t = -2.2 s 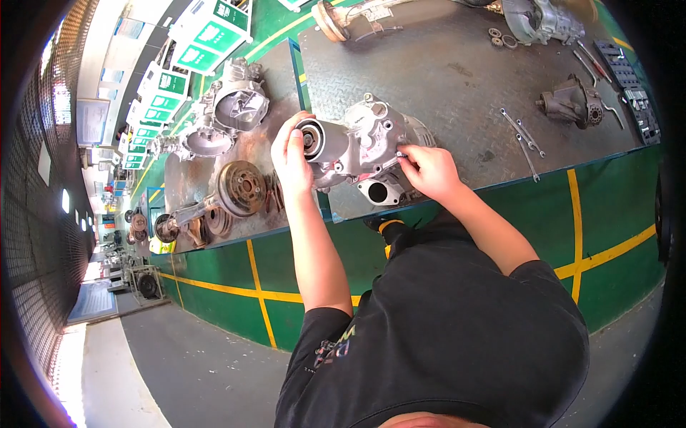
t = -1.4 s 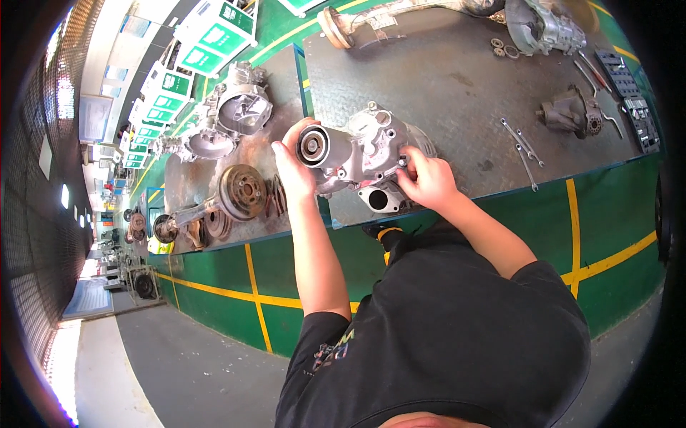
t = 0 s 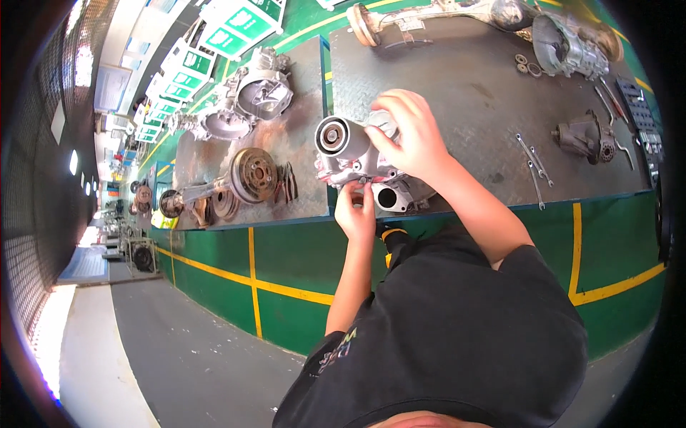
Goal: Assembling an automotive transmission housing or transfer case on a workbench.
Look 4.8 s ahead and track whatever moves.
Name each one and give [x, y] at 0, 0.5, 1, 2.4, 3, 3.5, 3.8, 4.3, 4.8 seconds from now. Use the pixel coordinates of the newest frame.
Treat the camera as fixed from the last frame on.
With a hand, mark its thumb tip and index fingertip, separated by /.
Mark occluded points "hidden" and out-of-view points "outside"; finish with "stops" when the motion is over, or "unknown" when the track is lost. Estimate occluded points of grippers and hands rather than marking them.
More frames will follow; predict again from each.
right hand: [370, 130]/[378, 110] [354, 132]/[362, 125] [356, 133]/[365, 130] stops

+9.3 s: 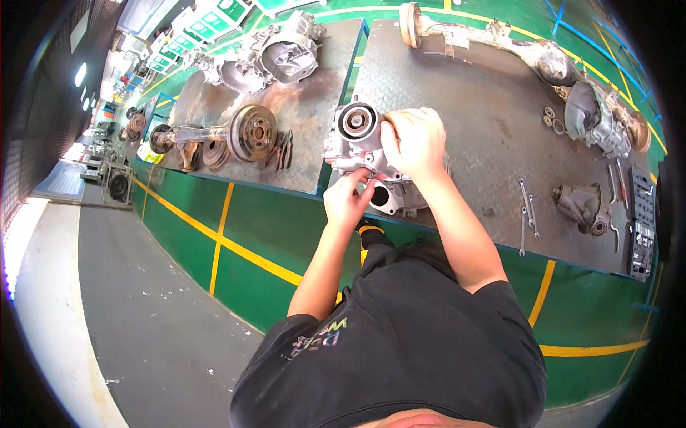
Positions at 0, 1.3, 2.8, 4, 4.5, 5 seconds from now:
silver transmission housing: [372, 159] [373, 158] [372, 159] [372, 157] [385, 148] [366, 154]
small steel bolt: [368, 177] [367, 174] [368, 175] [367, 178] [382, 182] [397, 186]
left hand: [374, 181]/[368, 174] [370, 175]/[362, 173] [372, 182]/[364, 176] [372, 180]/[362, 176] [370, 123]/[391, 116] [391, 129]/[405, 114]
right hand: [382, 124]/[389, 122] [383, 125]/[387, 120] [385, 126]/[388, 122] [385, 128]/[391, 123] [374, 188]/[381, 185] [391, 186]/[400, 186]

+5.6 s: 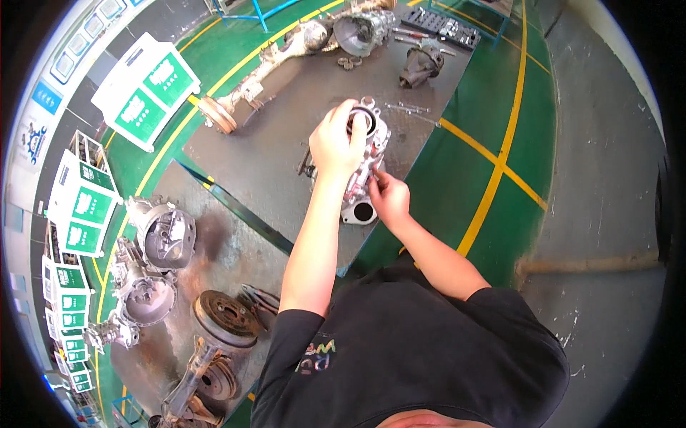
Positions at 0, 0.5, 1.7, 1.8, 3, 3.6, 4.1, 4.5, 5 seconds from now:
right hand: [370, 180]/[373, 170] [367, 184]/[374, 178] [367, 181]/[372, 167] [369, 179]/[373, 167] [372, 169]/[373, 179] [370, 171]/[370, 178] [367, 171]/[373, 176] [369, 172]/[371, 180] [366, 173]/[363, 183]

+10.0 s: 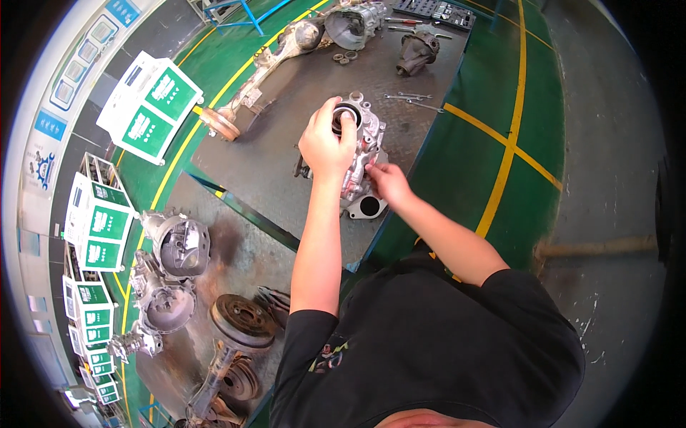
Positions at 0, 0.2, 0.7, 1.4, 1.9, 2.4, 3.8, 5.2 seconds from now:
silver transmission housing: [360, 155] [357, 156] [359, 155] [361, 155] [359, 156] [358, 156] [363, 148] [366, 139]
small steel bolt: [368, 166] [365, 168] [366, 169] [366, 168] [366, 168] [366, 168] [362, 174] [351, 187]
left hand: [344, 114]/[337, 100] [342, 115]/[335, 102] [344, 116]/[336, 101] [345, 115]/[337, 100] [345, 115]/[337, 100] [343, 115]/[336, 100] [338, 121]/[332, 104] [313, 139]/[309, 124]
right hand: [365, 165]/[366, 179] [362, 168]/[365, 181] [365, 166]/[362, 179] [363, 167]/[366, 179] [366, 167]/[369, 169] [363, 167]/[370, 175] [362, 175]/[366, 186] [347, 186]/[351, 200]

